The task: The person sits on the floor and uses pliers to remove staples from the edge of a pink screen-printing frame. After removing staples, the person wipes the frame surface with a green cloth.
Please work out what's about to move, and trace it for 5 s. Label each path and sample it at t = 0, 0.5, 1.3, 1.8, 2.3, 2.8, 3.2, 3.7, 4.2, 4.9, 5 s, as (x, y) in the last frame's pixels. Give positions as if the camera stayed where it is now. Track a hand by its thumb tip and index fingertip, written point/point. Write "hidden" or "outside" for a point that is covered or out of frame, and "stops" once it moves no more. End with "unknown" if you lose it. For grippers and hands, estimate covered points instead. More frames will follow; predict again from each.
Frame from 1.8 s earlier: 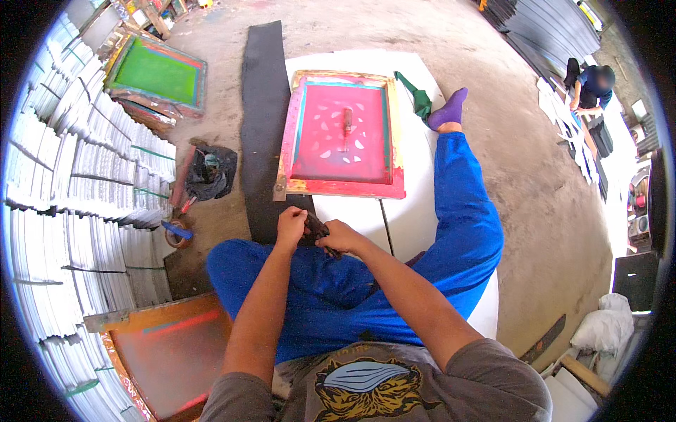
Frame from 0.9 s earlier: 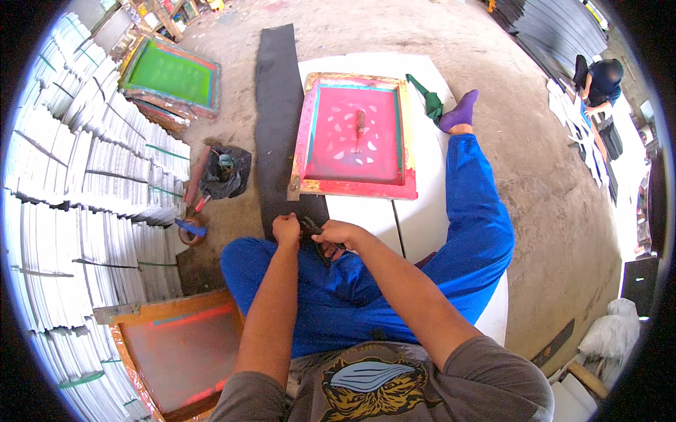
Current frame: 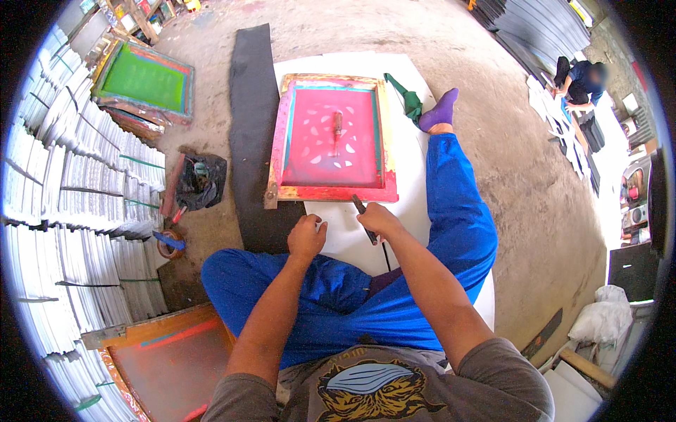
dark metal pliers: (364, 217) (367, 217) (365, 216) (365, 216) (371, 212) (368, 216) (337, 233) (300, 243) (342, 229) (364, 211) (363, 209)
left hand: (324, 224)/(318, 221) (330, 225)/(323, 223) (340, 218)/(332, 206) (344, 215)/(336, 204) (344, 217)/(336, 206) (342, 215)/(337, 204) (320, 212)/(323, 219) (279, 221)/(280, 228) (296, 227)/(289, 230) (335, 230)/(327, 217) (336, 231)/(328, 218)
right hand: (358, 216)/(370, 219) (358, 215)/(365, 221) (363, 221)/(370, 223) (359, 222)/(369, 229) (360, 213)/(373, 219) (369, 224)/(372, 222) (335, 244)/(342, 244) (288, 246)/(302, 254) (333, 228)/(343, 239) (352, 208)/(367, 215) (351, 207)/(368, 214)

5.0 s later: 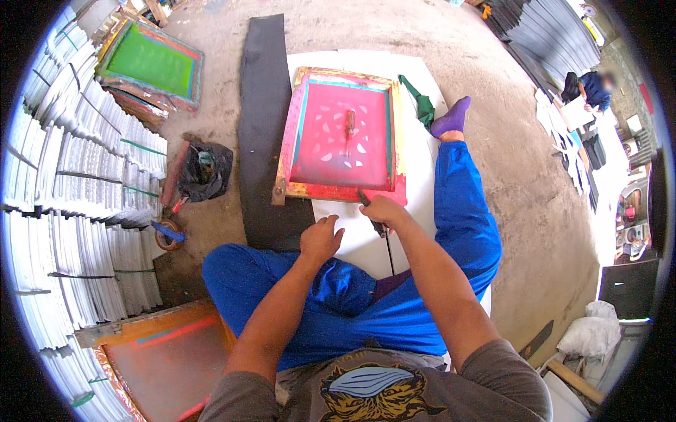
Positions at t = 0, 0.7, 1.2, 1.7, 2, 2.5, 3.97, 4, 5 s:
dark metal pliers: (371, 211) (367, 210) (364, 209) (350, 226) (318, 237) (357, 223) (356, 214) (356, 214) (323, 231)
left hand: (342, 231)/(334, 217) (344, 229)/(337, 219) (339, 226)/(332, 219) (328, 215)/(327, 217) (303, 215)/(304, 222) (315, 219)/(304, 214) (336, 228)/(331, 207) (336, 227)/(330, 207) (292, 221)/(285, 223)
right hand: (359, 208)/(375, 216) (368, 217)/(371, 216) (366, 220)/(369, 217) (349, 239)/(354, 231) (322, 247)/(328, 243) (351, 219)/(358, 229) (358, 222)/(362, 224) (359, 222)/(362, 224) (317, 240)/(327, 238)

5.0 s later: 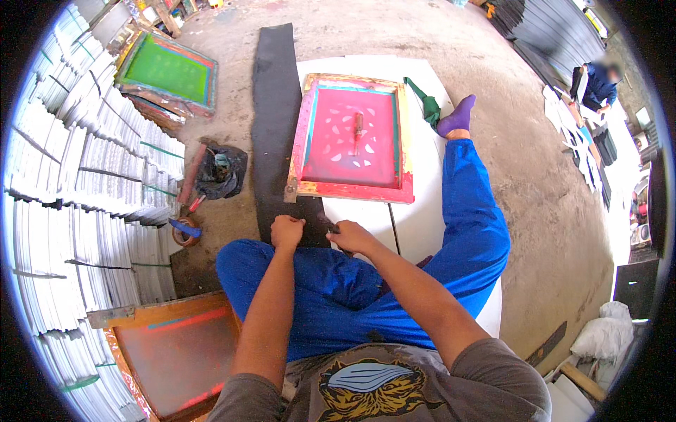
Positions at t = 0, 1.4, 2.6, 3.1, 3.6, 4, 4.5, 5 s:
dark metal pliers: (333, 229) (362, 214) (368, 216) (375, 208) (369, 211) (363, 208) (323, 234) (355, 214)
left hand: (303, 220)/(297, 222) (324, 214)/(317, 218) (328, 222)/(319, 213) (339, 225)/(335, 209) (340, 225)/(336, 209) (339, 222)/(334, 209) (312, 214)/(314, 219) (309, 220)/(301, 224)
right hand: (327, 237)/(337, 236) (361, 218)/(369, 221) (359, 212)/(366, 222) (363, 200)/(368, 213) (365, 219)/(370, 222) (363, 220)/(366, 216) (329, 240)/(335, 235) (347, 214)/(358, 219)

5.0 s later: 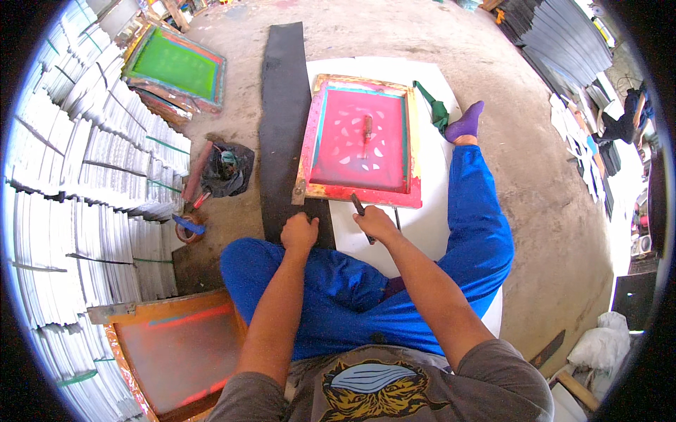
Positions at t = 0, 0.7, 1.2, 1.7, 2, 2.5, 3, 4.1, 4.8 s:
dark metal pliers: (362, 216) (364, 206) (366, 210) (364, 209) (361, 213) (325, 232) (342, 230) (360, 216) (358, 218)
left hand: (316, 221)/(308, 224) (338, 225)/(334, 200) (340, 225)/(334, 200) (340, 224)/(334, 200) (339, 217)/(331, 200) (313, 211)/(315, 218) (308, 217)/(301, 222) (334, 217)/(327, 219) (337, 216)/(330, 217)
right hand: (354, 216)/(365, 221) (363, 215)/(368, 214) (365, 215)/(367, 212) (362, 215)/(368, 215) (358, 221)/(365, 221) (325, 241)/(332, 242) (334, 230)/(343, 240) (353, 215)/(363, 223) (356, 225)/(359, 226)

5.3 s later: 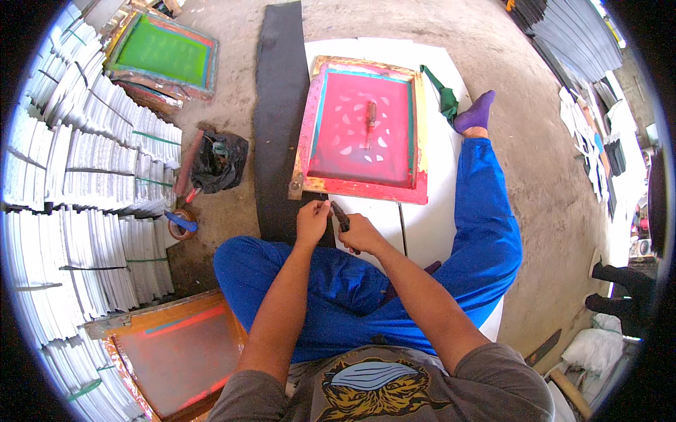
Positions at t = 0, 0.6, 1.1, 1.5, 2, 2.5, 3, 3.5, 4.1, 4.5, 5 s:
dark metal pliers: (344, 224) (318, 233) (372, 192) (369, 189) (371, 187) (369, 198) (351, 221) (362, 209) (361, 203) (359, 199) (333, 225)
left hand: (328, 202)/(326, 207) (298, 205)/(303, 209) (322, 201)/(319, 206) (328, 200)/(324, 203) (332, 198)/(328, 203) (334, 196)/(331, 200) (329, 202)/(326, 207) (333, 201)/(331, 209) (336, 200)/(334, 208) (336, 199)/(333, 207) (324, 202)/(325, 208)
right hand: (344, 235)/(345, 237) (308, 238)/(318, 242) (379, 197)/(380, 194) (379, 195)/(381, 191) (378, 194)/(375, 190) (377, 205)/(381, 206) (351, 233)/(357, 227) (354, 210)/(365, 216) (358, 205)/(363, 208) (361, 210)/(364, 204) (335, 235)/(340, 228)

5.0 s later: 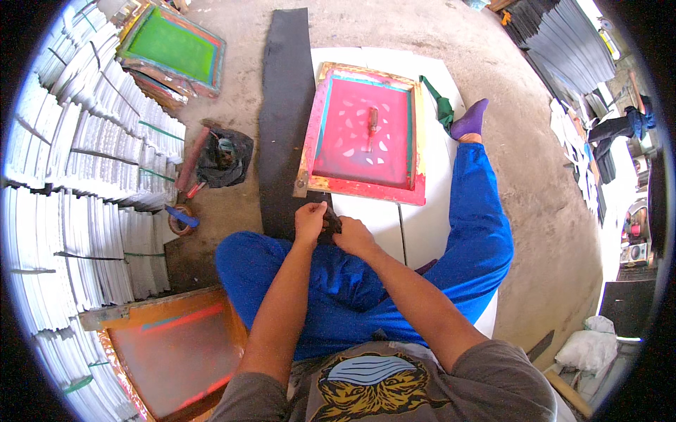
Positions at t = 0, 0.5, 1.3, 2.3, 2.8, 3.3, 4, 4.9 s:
dark metal pliers: (334, 225) (330, 228) (344, 221) (357, 210) (356, 207) (351, 214) (355, 213) (359, 212)
left hand: (325, 202)/(326, 208) (314, 203)/(314, 208) (301, 208)/(297, 212) (335, 210)/(332, 203) (333, 209)/(331, 199) (329, 207)/(323, 195) (328, 200)/(322, 194) (329, 200)/(323, 194)
right hand: (336, 234)/(340, 228) (320, 230)/(328, 234) (335, 224)/(346, 229) (354, 207)/(357, 207) (357, 215)/(361, 210) (346, 219)/(351, 220) (350, 216)/(360, 220) (356, 218)/(362, 213)

